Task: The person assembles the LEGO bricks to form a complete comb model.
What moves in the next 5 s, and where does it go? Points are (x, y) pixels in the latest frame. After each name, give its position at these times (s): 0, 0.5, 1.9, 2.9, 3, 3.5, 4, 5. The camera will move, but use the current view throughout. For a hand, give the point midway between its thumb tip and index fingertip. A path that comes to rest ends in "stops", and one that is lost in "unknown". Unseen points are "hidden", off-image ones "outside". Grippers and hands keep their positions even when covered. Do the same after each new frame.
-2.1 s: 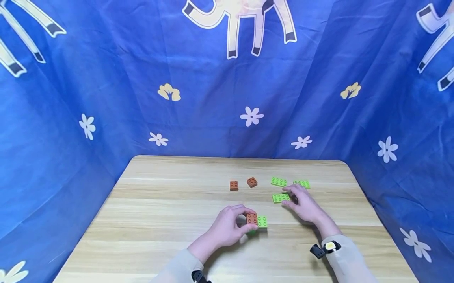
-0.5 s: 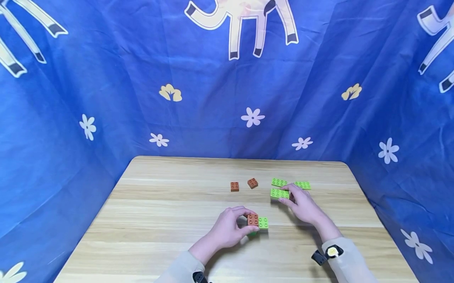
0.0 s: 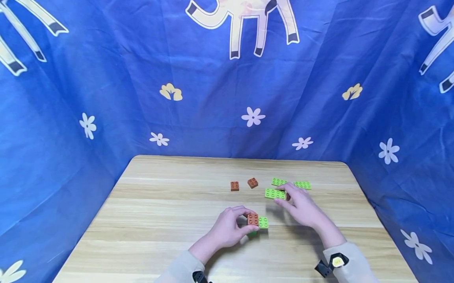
lime green 2x4 LEGO plate: (275, 194) (270, 199) (258, 215) stops
right hand: (263, 195) (257, 200) (246, 218) stops

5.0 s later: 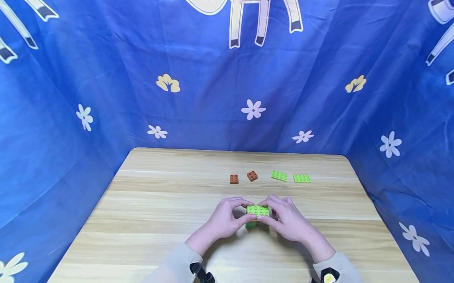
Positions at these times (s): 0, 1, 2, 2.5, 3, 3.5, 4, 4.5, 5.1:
reddish-brown square LEGO brick: (234, 179) (234, 179) (234, 179) (234, 179) (234, 178) (234, 178) (231, 178) (236, 179) (246, 188)
left hand: (244, 212) (240, 210) (225, 183) (224, 177) (225, 176) (225, 177) (223, 177) (227, 178) (239, 189)

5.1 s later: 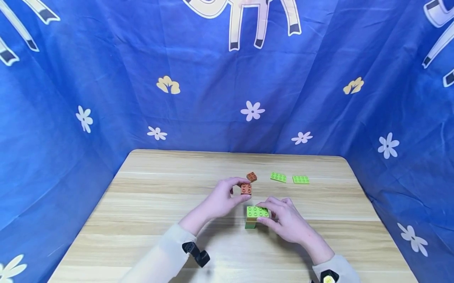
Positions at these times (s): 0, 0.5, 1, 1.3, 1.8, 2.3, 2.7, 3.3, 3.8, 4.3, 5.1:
reddish-brown square LEGO brick: (246, 189) (251, 201) (252, 207) (253, 210) stops
left hand: (239, 190) (244, 202) (246, 209) (247, 211) stops
right hand: (245, 214) (245, 214) (245, 214) (245, 214) (245, 214) (245, 214) (245, 214) (245, 214) (258, 202) (282, 182) (292, 179)

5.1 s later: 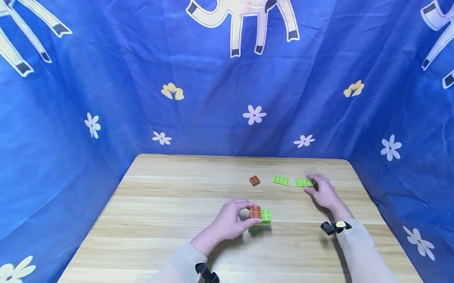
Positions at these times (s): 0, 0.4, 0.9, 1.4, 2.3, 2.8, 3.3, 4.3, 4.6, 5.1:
lime green 2x4 LEGO plate: (304, 182) (305, 183) (304, 182) (304, 180) (289, 181) (282, 187) (272, 196) (262, 207) stops
right hand: (295, 182) (294, 182) (293, 183) (294, 179) (277, 182) (271, 188) (260, 197) (250, 210) stops

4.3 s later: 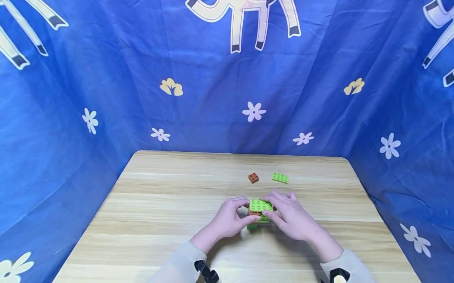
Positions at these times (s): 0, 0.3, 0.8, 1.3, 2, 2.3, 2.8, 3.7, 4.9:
left hand: (247, 215) (248, 215) (247, 215) (248, 208) (248, 208) (249, 209) (249, 209) (245, 202) (241, 178)

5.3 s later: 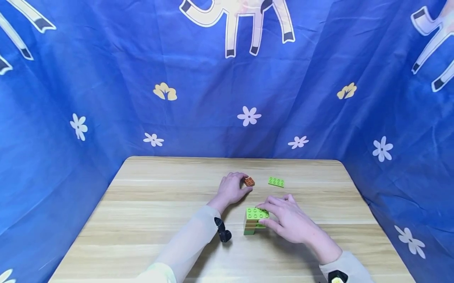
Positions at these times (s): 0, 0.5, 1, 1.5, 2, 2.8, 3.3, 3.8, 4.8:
reddish-brown square LEGO brick: (249, 182) (247, 181) (248, 180) (255, 186) (252, 201) (252, 210) stops
left hand: (238, 182) (237, 181) (239, 179) (245, 187) (243, 201) (243, 209) (244, 212) stops
right hand: (246, 216) (245, 216) (245, 216) (245, 216) (246, 217) (246, 216) (246, 216) (246, 216) (255, 202)

